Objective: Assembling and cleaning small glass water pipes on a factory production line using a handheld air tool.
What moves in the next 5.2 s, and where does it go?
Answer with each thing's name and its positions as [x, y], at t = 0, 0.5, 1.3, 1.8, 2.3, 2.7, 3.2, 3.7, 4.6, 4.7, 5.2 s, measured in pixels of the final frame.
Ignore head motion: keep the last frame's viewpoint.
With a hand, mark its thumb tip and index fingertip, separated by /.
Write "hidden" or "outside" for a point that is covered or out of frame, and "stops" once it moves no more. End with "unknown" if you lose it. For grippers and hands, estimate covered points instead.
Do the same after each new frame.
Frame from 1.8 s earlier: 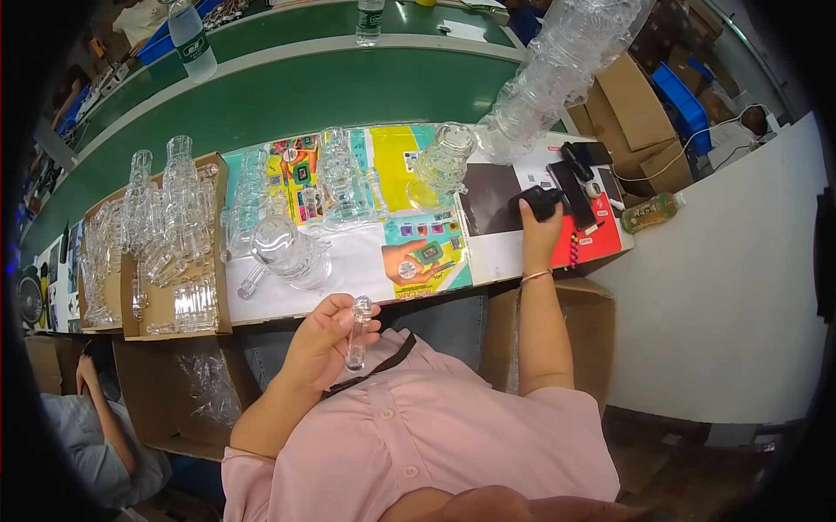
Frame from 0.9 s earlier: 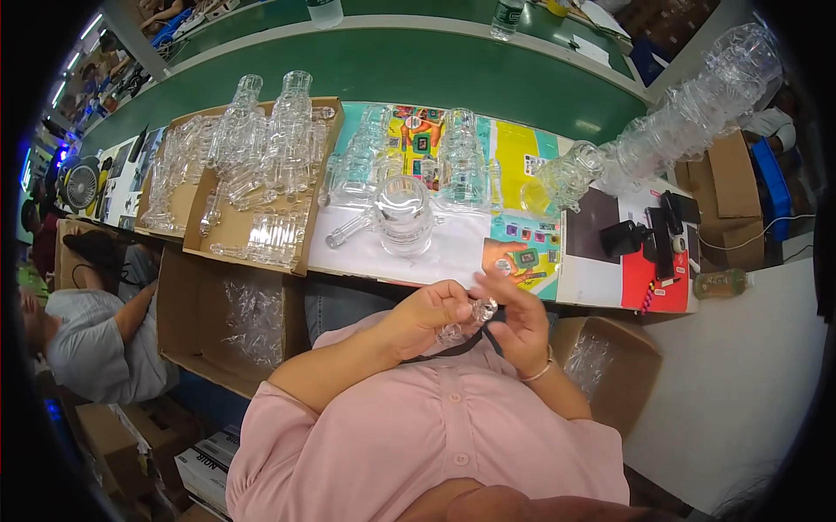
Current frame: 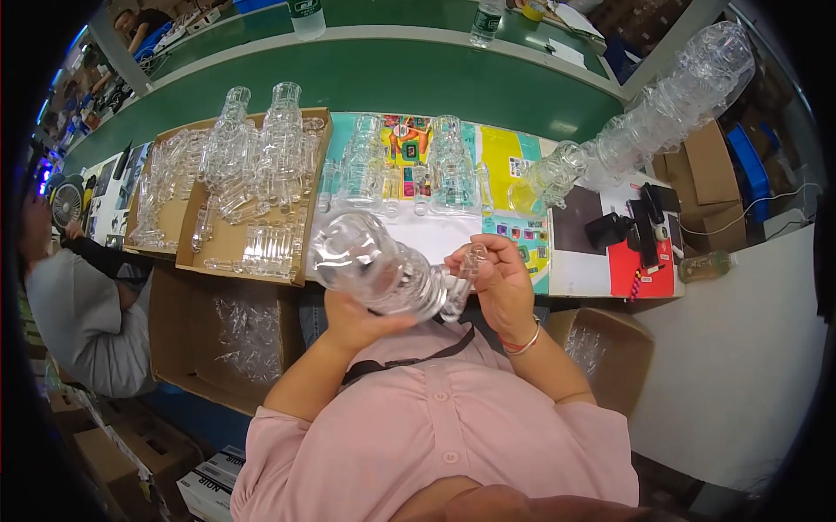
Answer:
small clear glass side tube: [464, 281] [459, 310] [399, 288] [362, 274] hidden hidden hidden hidden [327, 320] [326, 319] [335, 318]
small clear glass side tube: [342, 238] [342, 238] [342, 238] [342, 238] [342, 238] [348, 236] [393, 256] [437, 266] [449, 297] [451, 299] [449, 315]
clear glass pipe body: [381, 269] [395, 283] [475, 441] [295, 322] [292, 350] [261, 320] [269, 314] [311, 297] [368, 286] [367, 284] [381, 286]
left hand: [412, 321]/[376, 251] [412, 356]/[377, 268] [422, 430]/[456, 387] [362, 383]/[359, 298] [328, 372]/[350, 324] [280, 358]/[286, 284] [290, 354]/[268, 277] [335, 363]/[306, 252] [388, 353]/[358, 256] [388, 353]/[358, 257] [392, 353]/[369, 257]
right hand: [485, 261]/[475, 240] [471, 317]/[467, 276] [517, 427]/[446, 404] [377, 342]/[367, 263] [338, 362]/[319, 352] [370, 242]/[362, 232] [403, 271]/[400, 247] [455, 280]/[464, 246] [457, 306]/[449, 263] [458, 306]/[451, 263] [451, 325]/[451, 277]

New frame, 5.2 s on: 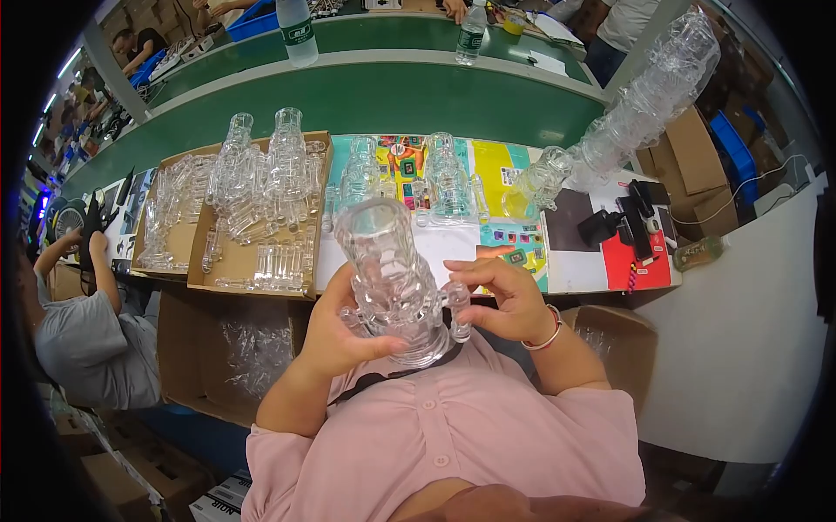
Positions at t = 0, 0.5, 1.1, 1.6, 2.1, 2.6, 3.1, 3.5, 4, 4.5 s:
small clear glass side tube: [351, 320] hidden hidden [369, 270] hidden hidden hidden hidden hidden hidden
small clear glass side tube: [457, 311] hidden hidden [465, 235] hidden hidden hidden hidden hidden hidden
clear glass pipe body: [395, 284] [460, 377] [458, 305] [402, 222] [406, 148] [213, 88] [231, 114] [217, 106] stops
clear glass pipe body: [234, 163] [234, 163] [234, 163] [234, 163] [234, 163] [234, 163] [234, 163] [234, 163] [229, 172] [324, 73]
left hand: [407, 348]/[380, 263] [440, 406]/[440, 343] [453, 359]/[439, 280] [407, 261]/[350, 193] [388, 206]/[386, 184] [217, 100]/[200, 108] [222, 118]/[202, 129] [219, 153]/[213, 137] [204, 196]/[208, 160] [297, 70]/[312, 51]
right hand: [460, 322]/[456, 277] [525, 366]/[438, 323] [486, 267]/[446, 263] [465, 254]/[446, 237] [482, 250]/[470, 213] [486, 294]/[485, 284] [494, 303]/[490, 294] [493, 300]/[488, 286] [487, 293]/[482, 278] [483, 293]/[478, 280]

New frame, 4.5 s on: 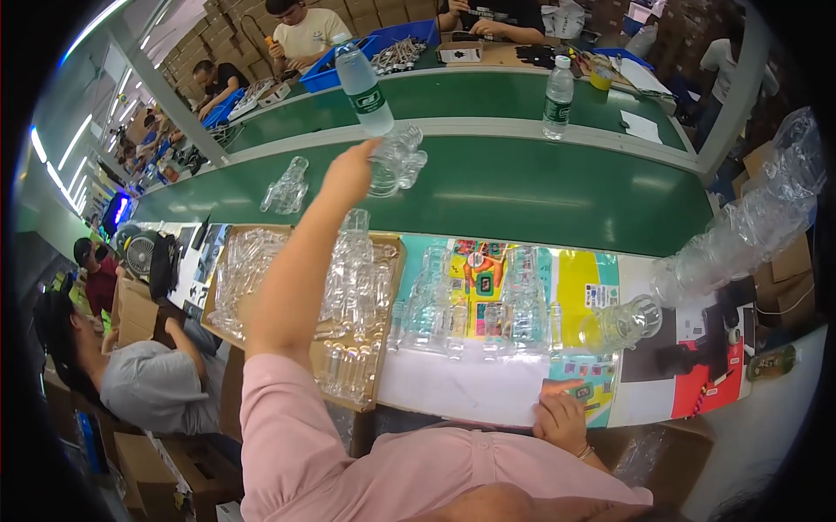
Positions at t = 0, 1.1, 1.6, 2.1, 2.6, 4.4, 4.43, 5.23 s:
clear glass pipe body: [393, 162] [365, 176] stops
clear glass pipe body: [351, 265] [351, 265] [377, 202] [508, 178] [447, 170] stops
left hand: [362, 159]/[378, 134] [348, 304]/[345, 260] [350, 234]/[357, 191] [502, 186]/[506, 155] [441, 280]/[437, 233] [532, 257]/[531, 235] [521, 270]/[521, 244] [459, 394]/[456, 361]
right hand: [543, 418]/[541, 406] [543, 417]/[544, 405] [582, 408]/[584, 398] [581, 409]/[582, 402] [583, 406]/[583, 399] [600, 412]/[601, 406] [600, 412]/[601, 406] [540, 335]/[535, 305]

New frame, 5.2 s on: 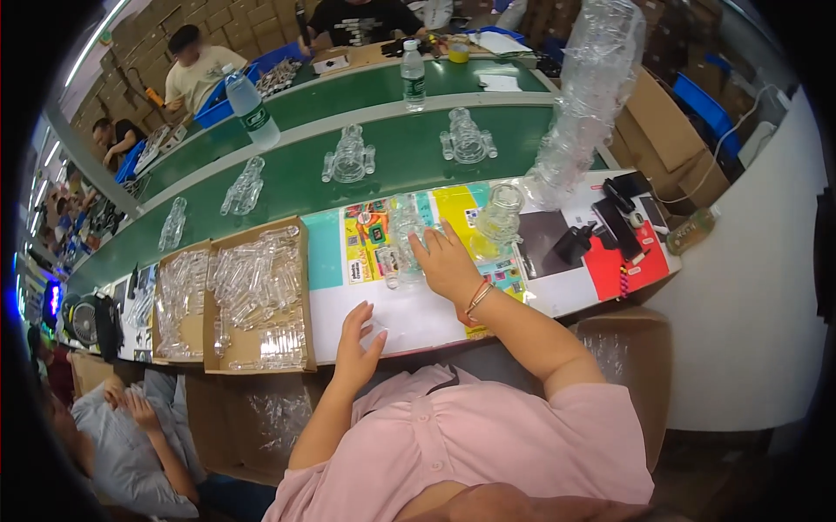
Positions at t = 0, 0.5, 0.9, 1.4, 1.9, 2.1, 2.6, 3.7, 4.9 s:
clear glass pipe body: [411, 241] [673, 292] [597, 184] [540, 128] [517, 133] stops
left hand: [383, 335]/[369, 305] [402, 340]/[404, 324] [403, 341]/[406, 322] [401, 346]/[404, 331] [415, 341]/[417, 327] [414, 348]/[415, 336] [294, 353]/[288, 340] [218, 351]/[216, 345] [191, 335]/[189, 339]
right hand: [431, 259]/[417, 234] [718, 283]/[701, 270] [657, 159]/[653, 149] [565, 147]/[557, 128] [655, 174]/[652, 166] [691, 192]/[696, 172] [612, 438]/[436, 518] [517, 318]/[511, 316] [416, 346]/[406, 338]

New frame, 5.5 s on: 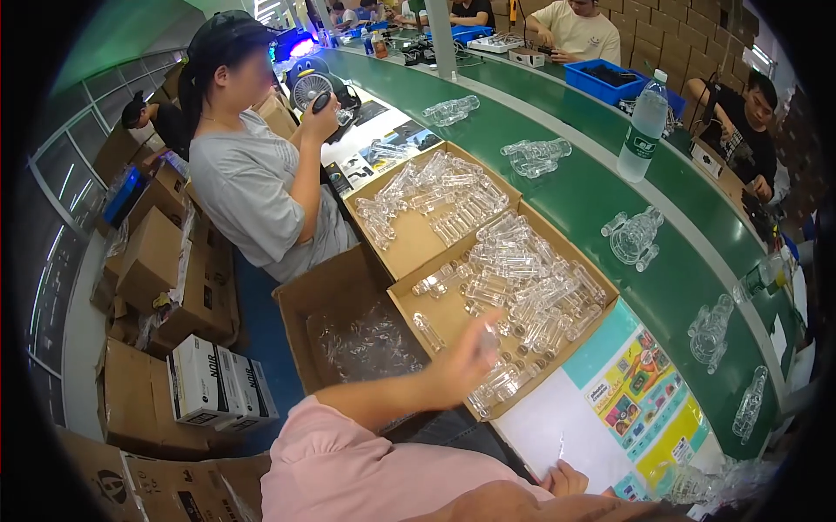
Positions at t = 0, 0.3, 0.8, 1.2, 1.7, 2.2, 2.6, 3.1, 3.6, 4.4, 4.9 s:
small clear glass side tube: [487, 339] [516, 394] [531, 376] [524, 374] [514, 383] [517, 376] [526, 374] [513, 387] [571, 483] [564, 500] [571, 509]
left hand: [496, 352]/[499, 309] [518, 405]/[540, 379] [524, 383]/[536, 363] [523, 389]/[531, 375] [524, 390]/[525, 370] [519, 384]/[531, 359] [523, 387]/[531, 363] [530, 383]/[535, 344] [548, 493]/[572, 470] [546, 506]/[561, 489] [550, 513]/[571, 495]

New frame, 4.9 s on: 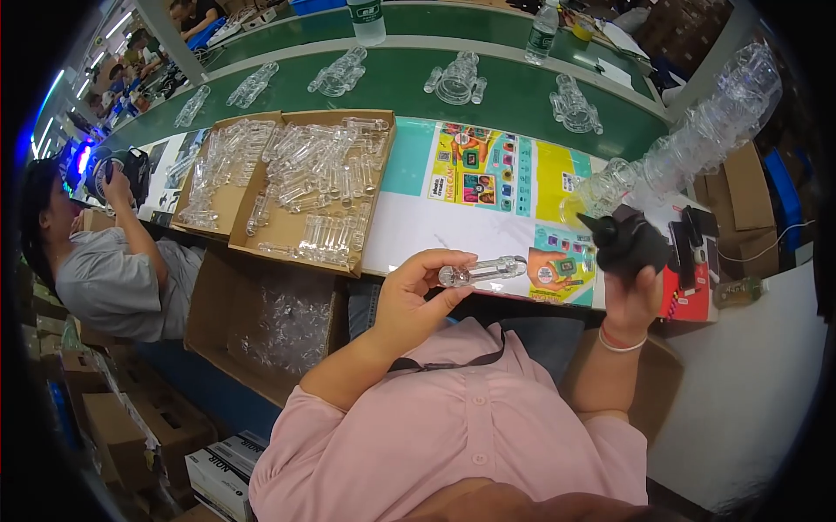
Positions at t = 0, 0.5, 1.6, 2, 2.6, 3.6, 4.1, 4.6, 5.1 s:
black glue bottle: [630, 245] [602, 258] [555, 231] [546, 243] [538, 238] [541, 233] [592, 267] [571, 303] [575, 321]
small clear glass side tube: [482, 271] [492, 279] hidden hidden hidden [391, 290] [482, 276] stops
large open cardboard box with clear parts: [268, 320] [268, 320] [285, 317] [285, 322] [285, 321] [270, 327] stops
left hand: [468, 291]/[465, 259] [476, 302]/[470, 266] [269, 379]/[272, 391] [260, 425]/[263, 425] [262, 393]/[263, 404] [392, 307]/[384, 279] [466, 303]/[448, 272] [463, 308]/[441, 280] [466, 318]/[442, 288]
right hand: [654, 280]/[638, 236] [640, 249]/[609, 223] [572, 216]/[551, 221] [564, 231]/[540, 232] [548, 228]/[538, 210] [565, 208]/[543, 206] [618, 276]/[592, 224] [564, 321]/[576, 257] [556, 336]/[574, 275]

